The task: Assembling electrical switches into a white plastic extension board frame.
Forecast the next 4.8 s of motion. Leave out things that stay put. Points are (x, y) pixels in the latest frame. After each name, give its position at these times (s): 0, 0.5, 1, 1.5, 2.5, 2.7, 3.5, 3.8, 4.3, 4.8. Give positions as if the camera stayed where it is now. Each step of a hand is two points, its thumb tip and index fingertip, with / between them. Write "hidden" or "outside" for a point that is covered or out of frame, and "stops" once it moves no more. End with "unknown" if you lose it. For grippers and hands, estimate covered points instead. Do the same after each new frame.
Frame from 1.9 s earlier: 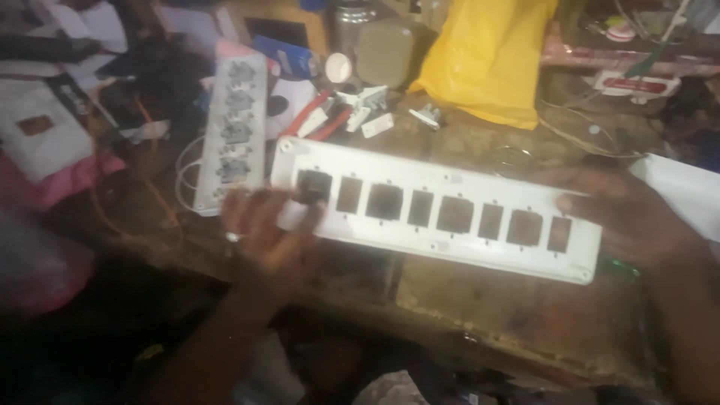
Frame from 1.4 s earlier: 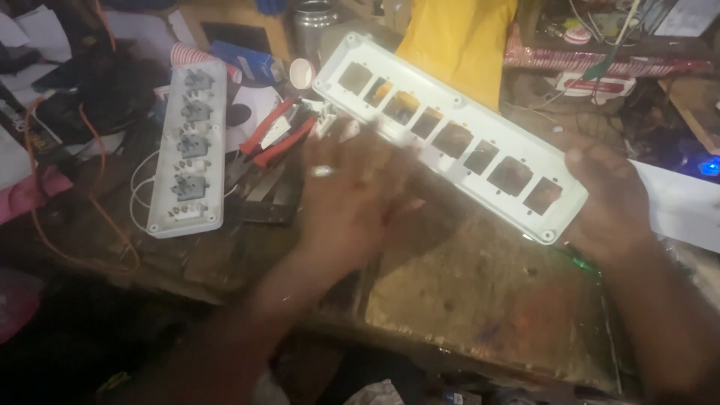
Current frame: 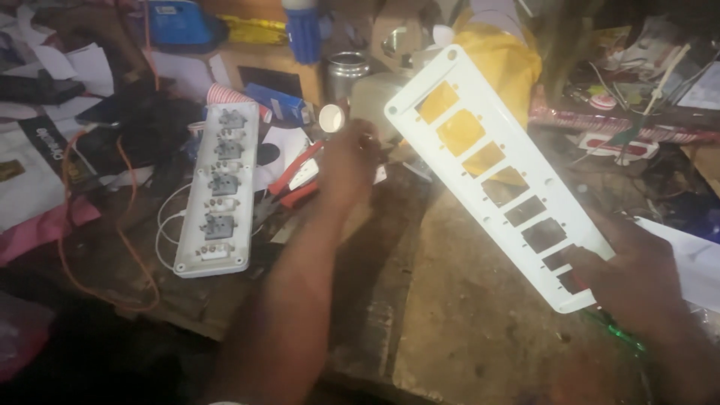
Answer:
white plastic board frame with cutouts: (512, 191) (514, 189) (559, 150) (549, 150) (524, 163) (512, 173) (507, 182) (507, 181) (504, 186) (496, 192)
small white switch: (377, 172) (379, 173) (412, 141) (448, 185) (426, 146) (419, 133) (422, 133) (418, 127) (391, 110) (384, 104)
left hand: (370, 135)/(369, 123) (375, 178)/(376, 171) (404, 152)/(410, 130) (437, 195)/(448, 169) (426, 162)/(418, 134) (415, 148)/(409, 120) (416, 144)/(405, 121) (415, 142)/(405, 115) (394, 125)/(376, 100) (387, 122)/(372, 101)
right hand: (571, 249)/(579, 194) (569, 249)/(573, 207) (584, 233)/(573, 211) (590, 230)/(571, 210) (579, 236)/(566, 207) (571, 243)/(557, 213) (574, 245)/(557, 219) (576, 245)/(557, 217) (575, 243)/(554, 221) (572, 244)/(554, 223)

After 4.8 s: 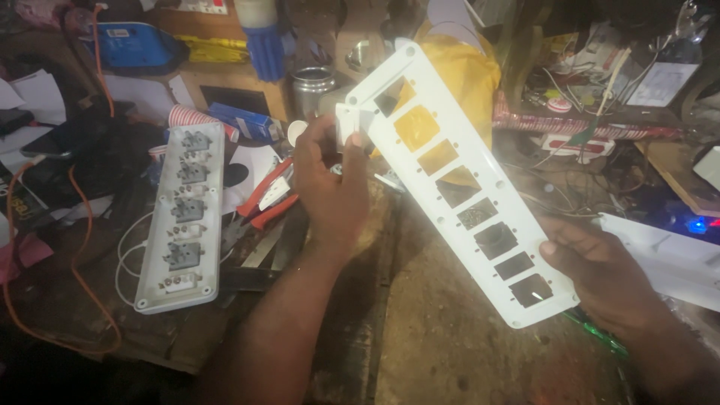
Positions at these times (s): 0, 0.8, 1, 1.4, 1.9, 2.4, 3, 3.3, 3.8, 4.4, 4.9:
white plastic board frame with cutouts: (469, 201) (464, 211) (460, 215) (457, 217) (442, 227) (431, 227) (463, 367) (451, 339) (440, 340) (451, 345) (454, 346)
small white switch: (350, 125) (346, 124) (367, 135) (359, 131) (359, 133) (351, 134) (476, 239) (447, 215) (448, 217) (459, 224) (461, 225)
left hand: (356, 140)/(339, 119) (347, 130)/(314, 96) (360, 140)/(363, 113) (360, 135)/(351, 108) (373, 146)/(342, 138) (356, 137)/(339, 123) (478, 240)/(478, 239) (450, 217)/(445, 210) (450, 214)/(450, 205) (460, 223)/(443, 203) (465, 224)/(462, 222)
right hand: (544, 249)/(526, 229) (540, 252)/(522, 233) (538, 258)/(515, 241) (537, 258)/(515, 240) (526, 273)/(501, 250) (513, 279)/(486, 264) (496, 237)/(495, 226) (498, 239)/(494, 229) (502, 233)/(500, 230) (494, 229)/(488, 228) (482, 233)/(486, 227)

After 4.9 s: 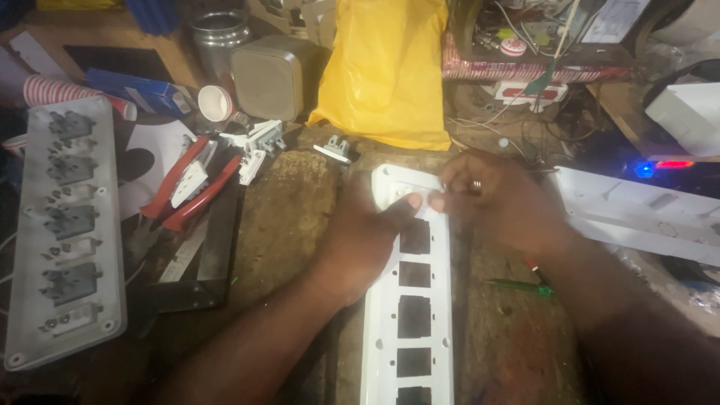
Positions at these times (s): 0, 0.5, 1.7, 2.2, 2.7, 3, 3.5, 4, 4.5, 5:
white plastic board frame with cutouts: (412, 342) (411, 331) (420, 346) (424, 351) (427, 357) (428, 361) (428, 359) (426, 352) (422, 341) (416, 348)
small white switch: (413, 199) (405, 193) (424, 209) (428, 211) (417, 213) (413, 218) (412, 216) (408, 210) (427, 200) (425, 208)
left hand: (418, 200)/(413, 194) (407, 193)/(381, 173) (425, 210)/(406, 204) (433, 213)/(404, 203) (436, 223)/(412, 204) (435, 232)/(414, 208) (431, 228)/(412, 211) (433, 230)/(415, 201) (446, 235)/(396, 162) (486, 292)/(435, 204)
right hand: (435, 202)/(439, 194) (454, 188)/(451, 179) (439, 193)/(439, 187) (459, 176)/(450, 164) (431, 204)/(423, 200) (427, 213)/(421, 206) (421, 207)/(425, 203) (436, 222)/(423, 205) (457, 176)/(438, 176) (449, 175)/(437, 186)

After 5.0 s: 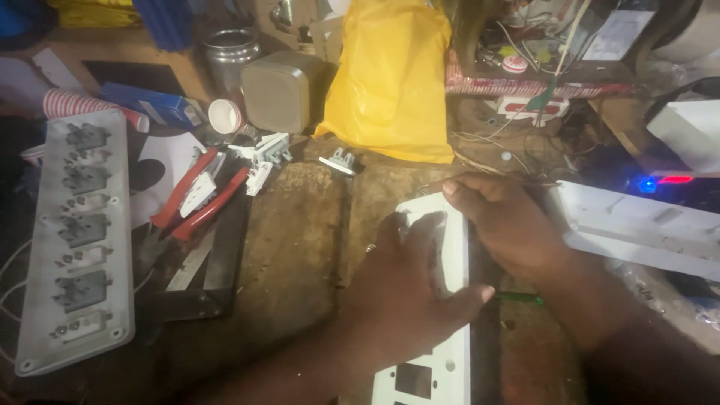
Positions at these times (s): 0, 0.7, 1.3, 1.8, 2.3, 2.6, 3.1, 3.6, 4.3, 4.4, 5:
white plastic board frame with cutouts: (417, 360) (413, 356) (349, 296) (343, 294) (343, 294) (344, 292) (351, 294) (354, 298) (373, 308) (375, 309) (383, 309)
small white switch: (425, 222) (404, 194) (384, 167) (398, 161) (403, 165) (401, 167) (404, 175) (405, 177) (413, 187) (413, 188) (408, 193)
left hand: (485, 304)/(435, 217) (470, 289)/(438, 217) (367, 195)/(368, 149) (362, 191)/(393, 136) (368, 192)/(395, 143) (366, 197)/(392, 147) (376, 200)/(394, 157) (384, 203)/(394, 160) (390, 207)/(398, 175) (390, 208)/(392, 174) (386, 207)/(394, 192)
right hand: (449, 190)/(437, 199) (452, 190)/(439, 199) (458, 199)/(452, 183) (455, 208)/(453, 204) (441, 218)/(441, 210) (443, 219)/(435, 205) (441, 217)/(439, 205) (442, 212)/(439, 201) (422, 201)/(426, 199) (421, 200)/(428, 199) (423, 203)/(421, 201)

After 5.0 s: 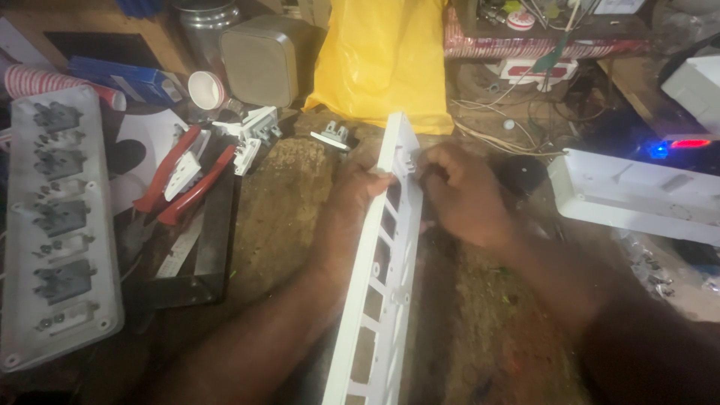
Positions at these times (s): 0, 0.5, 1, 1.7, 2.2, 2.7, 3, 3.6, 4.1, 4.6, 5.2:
white plastic board frame with cutouts: (381, 287) (387, 288) (394, 289) (390, 285) (382, 281) (380, 284) (377, 286) (375, 289) stops
left hand: (382, 180)/(392, 163) (379, 180)/(408, 188) (380, 181)/(409, 196) (374, 175)/(413, 190) (370, 171)/(400, 169) (372, 174)/(377, 151) (374, 172)/(382, 145) (374, 176)/(385, 141) (370, 180)/(381, 146) (366, 179)/(384, 136) (366, 179)/(381, 139)
right hand: (424, 174)/(421, 172) (425, 178)/(418, 167) (423, 174)/(414, 164) (422, 173)/(410, 175) (417, 184)/(409, 177) stops

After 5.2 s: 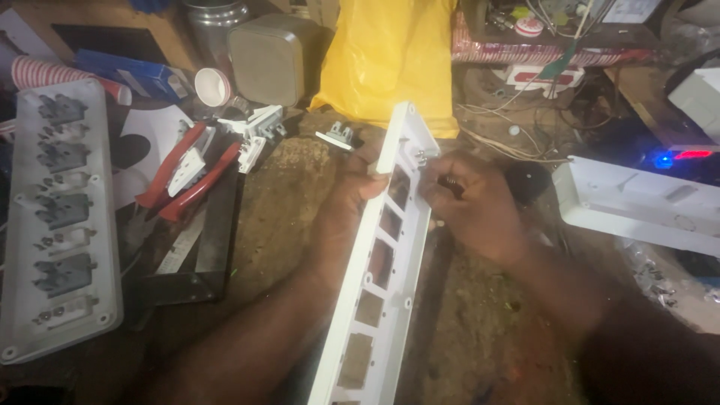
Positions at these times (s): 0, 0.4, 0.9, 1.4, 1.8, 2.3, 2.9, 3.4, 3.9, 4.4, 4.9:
white plastic board frame with cutouts: (377, 290) (375, 289) (377, 288) (360, 295) (367, 290) (379, 297) (379, 297) (384, 307) (383, 306) (379, 308) (379, 311)
small white switch: (416, 156) (419, 155) (428, 160) (400, 158) (400, 156) (419, 170) (423, 170) (426, 180) hidden hidden hidden
left hand: (375, 177)/(390, 138) (381, 180)/(397, 143) (395, 183)/(401, 147) (379, 161)/(382, 145) (376, 160)/(381, 161) (394, 172)/(399, 170) (395, 174)/(396, 175) (407, 182)/(409, 179) (405, 180)/(409, 180) (407, 181)/(411, 178) (412, 183)/(418, 186)
right hand: (427, 188)/(424, 174) (426, 188)/(423, 176) (431, 188)/(432, 182) (470, 169)/(463, 160) (463, 194)/(458, 191) (463, 184)/(466, 183) (460, 166)/(465, 160) (438, 170)/(441, 167) (431, 177)/(431, 165) (431, 175)/(432, 168) (431, 178)/(437, 174)

